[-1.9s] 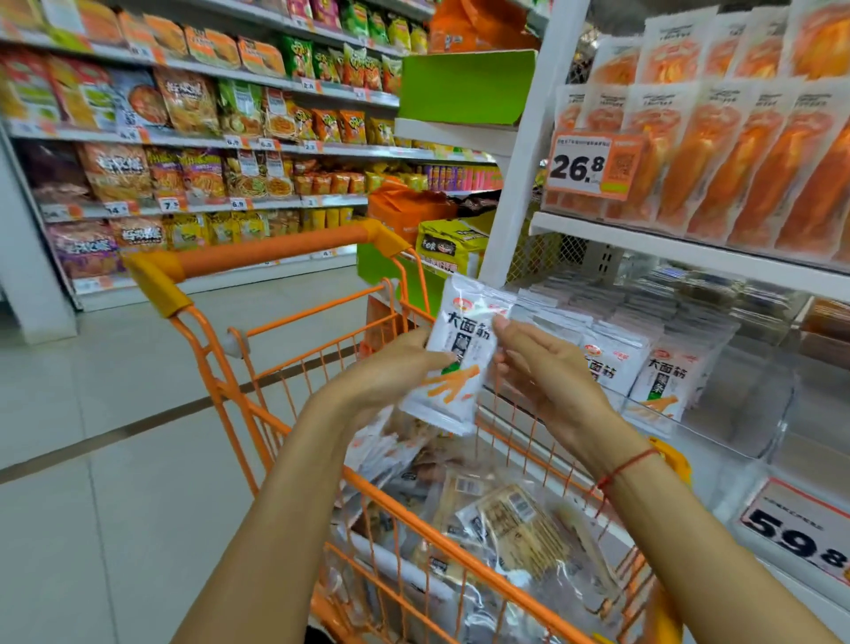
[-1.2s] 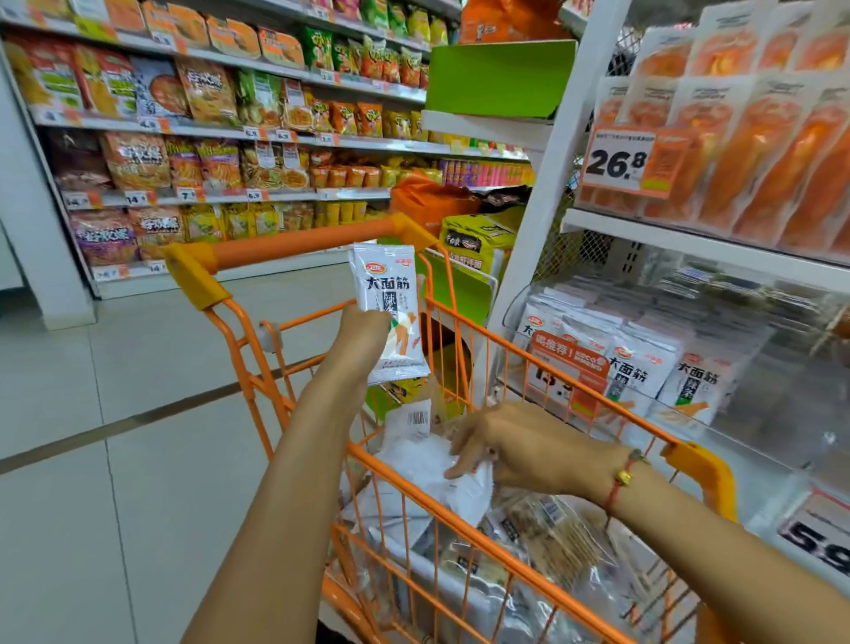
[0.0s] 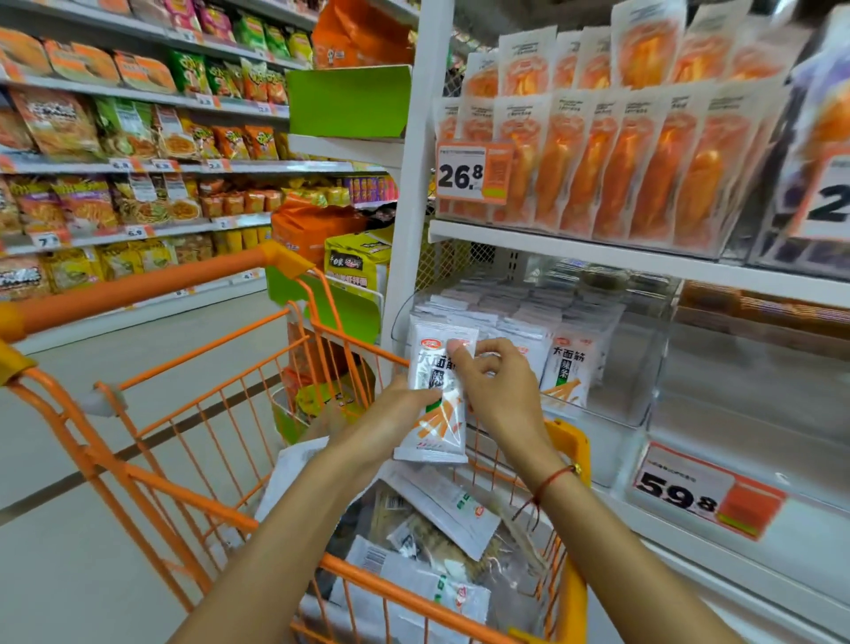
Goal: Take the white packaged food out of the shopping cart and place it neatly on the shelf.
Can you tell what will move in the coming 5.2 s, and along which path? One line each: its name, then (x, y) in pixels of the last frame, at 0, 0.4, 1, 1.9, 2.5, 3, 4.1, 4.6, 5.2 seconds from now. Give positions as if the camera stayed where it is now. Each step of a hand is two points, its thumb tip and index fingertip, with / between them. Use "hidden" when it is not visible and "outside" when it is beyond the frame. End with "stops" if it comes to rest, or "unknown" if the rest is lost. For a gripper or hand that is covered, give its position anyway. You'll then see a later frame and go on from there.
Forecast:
white snack packet: (428, 382) (531, 333) hidden hidden hidden hidden hidden hidden hidden
white snack packet: (438, 394) (540, 343) (574, 353) (566, 374) stops
white snack packet: hidden hidden hidden hidden hidden (365, 489) (322, 353) (325, 349) (328, 345)
white snack packet: hidden hidden hidden hidden hidden (403, 485) (323, 488) (386, 417) (354, 351)
left hand: (447, 388)/(436, 374) (532, 350)/(525, 345) (569, 347)/(557, 305) (552, 347)/(573, 304) (463, 341)/(472, 319) (367, 512)/(351, 459) (316, 371)/(316, 337) unknown
right hand: (446, 339)/(461, 355) (554, 361)/(531, 339) (564, 363)/(609, 344) (548, 371)/(603, 359) (546, 351)/(553, 327) (431, 525)/(406, 457) (347, 482)/(310, 478) (409, 384)/(399, 393) (388, 345)/(407, 322)

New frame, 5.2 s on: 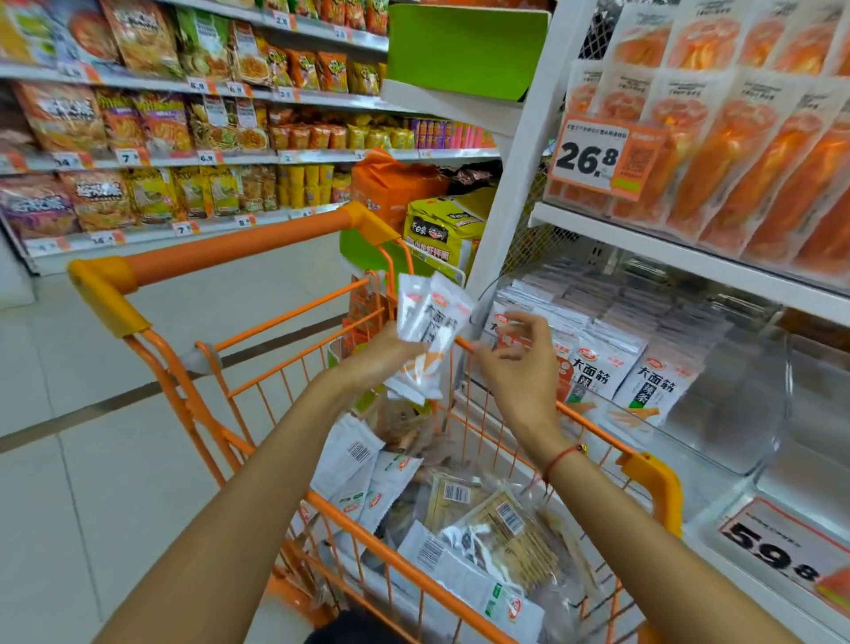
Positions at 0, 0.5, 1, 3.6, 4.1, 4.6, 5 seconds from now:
white snack packet: (409, 325) (347, 285) (357, 292) hidden hidden hidden hidden
white snack packet: (434, 335) (380, 297) (389, 306) hidden hidden hidden hidden
white snack packet: (345, 458) (328, 469) (453, 430) (646, 390) (641, 397) stops
left hand: (432, 341)/(428, 325) (376, 302)/(367, 297) (368, 295)/(374, 299) (626, 371)/(662, 331) (611, 362)/(627, 317) (380, 463)/(364, 444) (368, 463)/(381, 442)
right hand: (475, 338)/(499, 317) (371, 465)/(314, 438) (456, 441)/(435, 430) unknown

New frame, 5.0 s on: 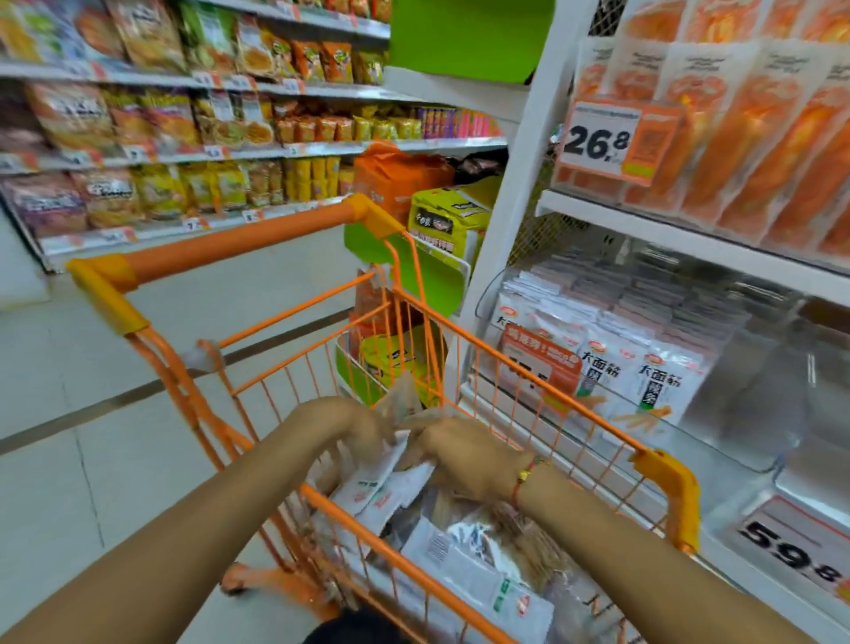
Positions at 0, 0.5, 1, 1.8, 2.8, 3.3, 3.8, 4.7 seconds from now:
white snack packet: (405, 485) (480, 453) (517, 424) (496, 360) (368, 314) (380, 319) (502, 381) hidden
white snack packet: (372, 478) (417, 430) (445, 422) (450, 361) (325, 295) (344, 296) (498, 373) hidden
white snack packet: hidden (354, 509) (354, 509) (354, 509) (354, 509) (431, 423) (540, 377) (694, 363)
left hand: (374, 459)/(386, 437) (395, 447)/(391, 440) (474, 391)/(487, 382) (443, 343)/(462, 331) (360, 305)/(352, 301) (379, 307)/(368, 290) (516, 350)/(547, 366) (679, 370)/(669, 316)
right hand: (417, 473)/(393, 466) (487, 423)/(491, 443) (511, 390)/(499, 373) (500, 323)/(494, 315) (399, 475)/(336, 468) (455, 410)/(441, 425) (554, 326)/(553, 356) (689, 394)/(707, 373)

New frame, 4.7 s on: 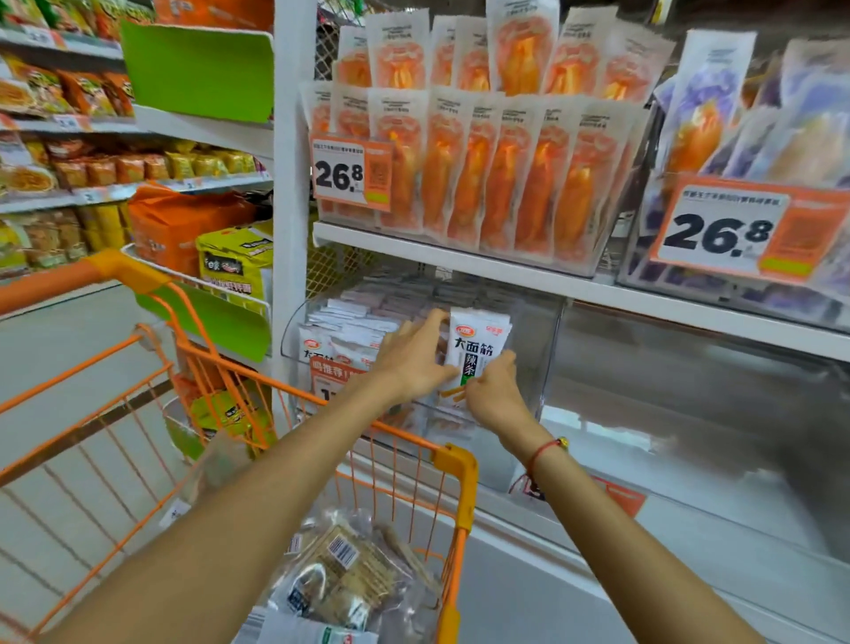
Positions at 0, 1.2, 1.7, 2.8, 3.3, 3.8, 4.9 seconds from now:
white snack packet: (474, 356) (457, 396) (463, 395) stops
white snack packet: hidden hidden outside (244, 462) (141, 434) (125, 440) (249, 478)
white snack packet: hidden hidden hidden outside outside (260, 500) (304, 482)
left hand: (461, 365)/(449, 319) (458, 367)/(453, 319) (245, 489)/(260, 493) (231, 477)/(252, 455) (165, 452)/(166, 433) (131, 446)/(147, 428) (262, 429)/(267, 408)
right hand: (476, 384)/(490, 361) (469, 401)/(492, 362) (341, 492)/(324, 504) (284, 436)/(241, 475) outside/(248, 624) (255, 481)/(250, 475) (299, 432)/(313, 400)

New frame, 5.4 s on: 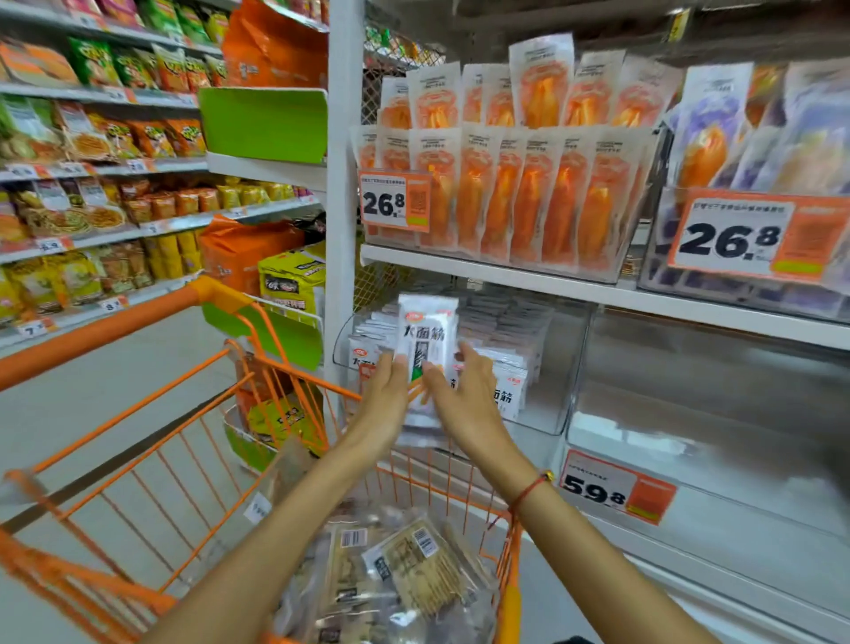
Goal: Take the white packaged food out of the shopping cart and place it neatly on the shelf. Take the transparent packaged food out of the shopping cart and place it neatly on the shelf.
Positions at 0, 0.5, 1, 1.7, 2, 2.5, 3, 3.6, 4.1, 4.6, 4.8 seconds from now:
orange shopping cart: (266, 498) (266, 498) (266, 498) (266, 498) (266, 498) (266, 498) (370, 542) (507, 582) (497, 587) stops
white snack packet: (426, 352) (503, 374) (495, 391) (497, 399) stops
transparent snack packet: hidden hidden hidden hidden hidden hidden outside outside outside (593, 529) (564, 585)
left hand: (406, 353)/(413, 343) (485, 370)/(480, 343) (491, 361)/(491, 325) (491, 381)/(505, 343) (462, 386)/(468, 333) (403, 507)/(421, 431) (455, 493)/(496, 433) (598, 525)/(638, 460) (581, 492)/(566, 494) (556, 475)/(534, 524) (549, 536)/(542, 535)
right hand: (425, 363)/(453, 343) (502, 392)/(517, 385) (506, 398)/(505, 407) (510, 406)/(529, 366) (498, 395)/(507, 344) (463, 574)/(439, 506) outside/(592, 603) outside/(656, 591) outside/(638, 619) (636, 524)/(638, 534) (653, 634)/(630, 614)

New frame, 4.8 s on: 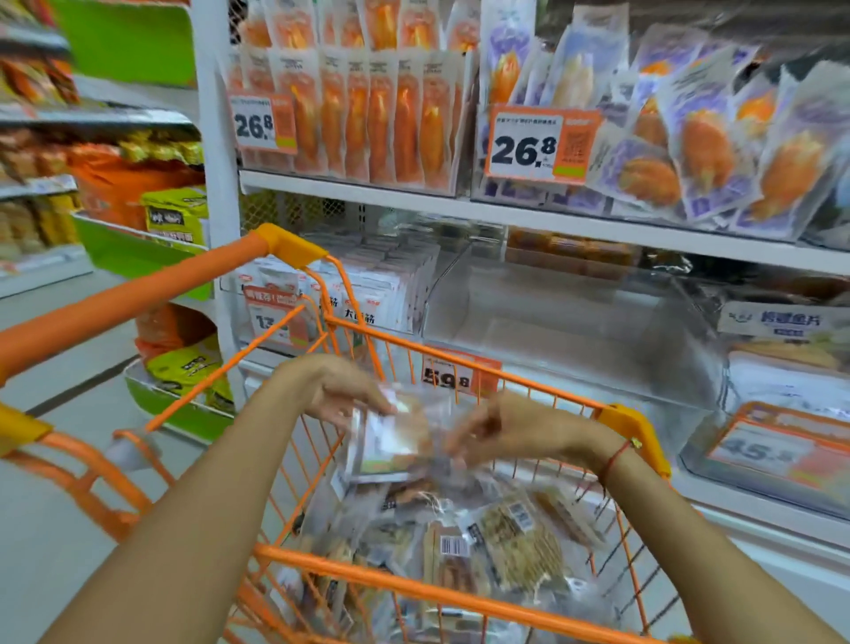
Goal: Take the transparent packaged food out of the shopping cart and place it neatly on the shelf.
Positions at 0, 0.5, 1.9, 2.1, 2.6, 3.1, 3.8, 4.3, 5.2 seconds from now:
transparent snack packet: (396, 436) (382, 400) (409, 386) (426, 388) (471, 305) (509, 299) (505, 302) (504, 299) (514, 300)
transparent snack packet: (515, 542) (493, 518) (437, 385) (433, 394) (476, 311) (511, 304) (507, 305) (507, 302) (514, 302)
left hand: (394, 407)/(394, 412) (368, 374)/(369, 377) (414, 348)/(433, 374) (407, 366)/(422, 372) (444, 288)/(456, 281) (493, 302)/(490, 294) (485, 309)/(483, 290) (491, 310)/(491, 295) (429, 349)/(438, 360)
right hand: (460, 462)/(447, 453) (488, 519)/(460, 466) (414, 404)/(416, 361) (446, 375)/(415, 353) (487, 299)/(480, 299) (513, 300)/(515, 304) (512, 296)/(552, 298) (512, 294)/(556, 293) (515, 355)/(507, 359)

